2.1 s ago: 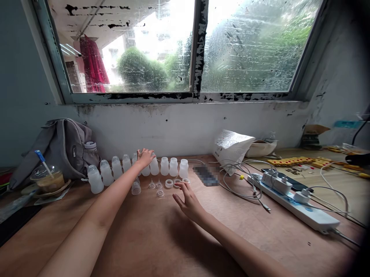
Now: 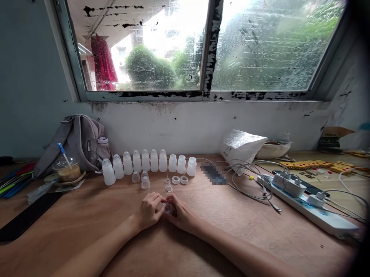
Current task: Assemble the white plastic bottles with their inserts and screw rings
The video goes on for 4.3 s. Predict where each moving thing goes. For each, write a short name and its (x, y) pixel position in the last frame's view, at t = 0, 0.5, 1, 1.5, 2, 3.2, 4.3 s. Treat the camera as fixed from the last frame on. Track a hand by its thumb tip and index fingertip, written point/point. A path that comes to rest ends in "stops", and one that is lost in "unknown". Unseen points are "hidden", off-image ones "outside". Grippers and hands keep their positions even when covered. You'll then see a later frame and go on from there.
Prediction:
clear silicone nipple insert: (166, 208) (166, 207) (169, 207) (171, 208) (170, 206) (187, 182) (176, 195)
white plastic screw ring: (169, 208) (168, 206) (172, 205) (173, 208) (171, 206) (189, 183) (174, 195)
white plastic bottle: (172, 163) (172, 163) (172, 163) (172, 163) (172, 163) (173, 163) (164, 199)
left hand: (165, 206)/(166, 205) (165, 200)/(165, 204) (168, 203)/(170, 204) (170, 215)/(172, 208) (169, 205)/(170, 205) (174, 163)/(174, 159) (166, 208)/(166, 191)
right hand: (167, 214)/(167, 205) (171, 214)/(166, 203) (174, 204)/(174, 203) (175, 207)/(175, 203) (172, 204)/(170, 203) (190, 180)/(191, 185) (179, 192)/(178, 193)

